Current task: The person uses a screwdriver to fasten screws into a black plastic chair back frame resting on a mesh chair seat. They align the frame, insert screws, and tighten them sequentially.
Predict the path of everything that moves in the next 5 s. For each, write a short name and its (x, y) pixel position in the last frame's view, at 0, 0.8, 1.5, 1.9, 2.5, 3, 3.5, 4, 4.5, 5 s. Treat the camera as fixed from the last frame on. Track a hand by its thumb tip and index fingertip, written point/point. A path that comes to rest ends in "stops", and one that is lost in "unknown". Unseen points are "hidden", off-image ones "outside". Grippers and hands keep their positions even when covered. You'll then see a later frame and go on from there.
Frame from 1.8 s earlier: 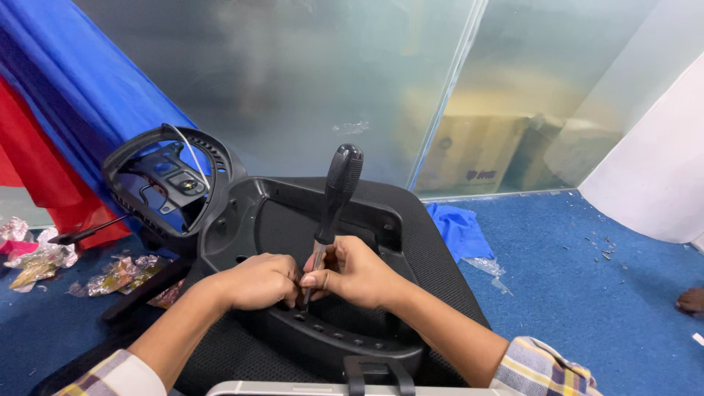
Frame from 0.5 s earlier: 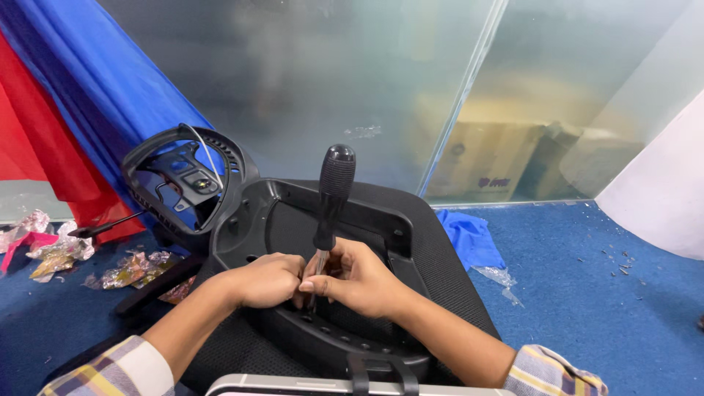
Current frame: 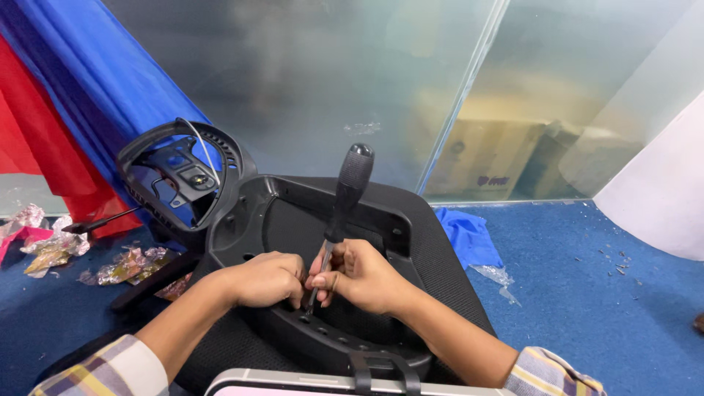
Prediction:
black-handled screwdriver: (339, 220) (344, 221) (333, 220) (333, 222) (335, 224) (324, 233) (339, 225) (338, 225) (339, 226) (330, 222)
right hand: (311, 278)/(312, 275) (317, 283)/(316, 277) (312, 286)/(310, 284) (315, 277)/(309, 283) (314, 280)/(310, 285) (305, 293)/(319, 294) (312, 280)/(309, 283) (318, 271)/(322, 249) (318, 276)/(321, 258) (311, 275)/(317, 274)

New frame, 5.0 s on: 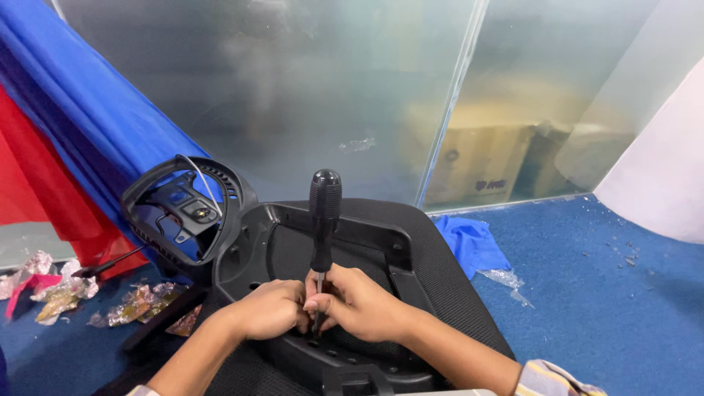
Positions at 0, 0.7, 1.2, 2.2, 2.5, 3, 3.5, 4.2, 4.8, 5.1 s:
black-handled screwdriver: (322, 246) (323, 245) (325, 246) (325, 245) (325, 245) (326, 246) (326, 245) (318, 247) (311, 248) (301, 251)
left hand: (305, 323)/(305, 321) (309, 317)/(307, 323) (309, 313)/(308, 319) (309, 326)/(297, 323) (303, 329)/(297, 326) (308, 328)/(298, 322) (308, 330)/(297, 325) (317, 310)/(313, 324) (306, 317)/(299, 329) (303, 326)/(306, 328)
right hand: (308, 302)/(314, 300) (313, 306)/(318, 299) (315, 308)/(318, 299) (315, 308)/(314, 300) (311, 308)/(313, 301) (312, 311)/(313, 303) (314, 312)/(315, 301) (313, 310)/(317, 300) (305, 316)/(311, 298) (295, 325)/(308, 304)

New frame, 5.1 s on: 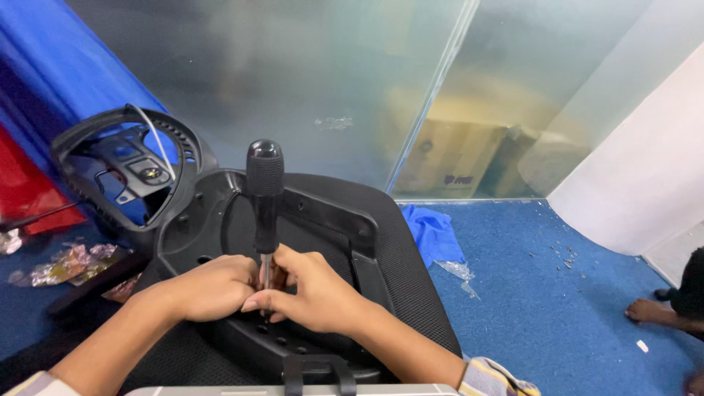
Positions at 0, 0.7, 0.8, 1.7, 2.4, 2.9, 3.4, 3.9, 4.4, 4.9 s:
black-handled screwdriver: (265, 225) (278, 219) (282, 217) (287, 223) (289, 214) (294, 216) (294, 216) (296, 217) (304, 220) (304, 215)
left hand: (258, 302)/(260, 305) (254, 294)/(248, 302) (256, 296)/(248, 305) (258, 303)/(260, 301) (255, 295)/(248, 301) (254, 294)/(249, 299) (254, 294)/(252, 298) (258, 292)/(253, 300) (258, 290)/(256, 297) (258, 285)/(258, 289)
right hand: (249, 301)/(266, 281) (264, 293)/(267, 280) (261, 291)/(266, 279) (263, 281)/(264, 280) (267, 273)/(271, 259) (269, 274)/(273, 261) (270, 274)/(274, 262) (273, 275)/(277, 264) (279, 271)/(283, 262) (278, 270)/(284, 259)

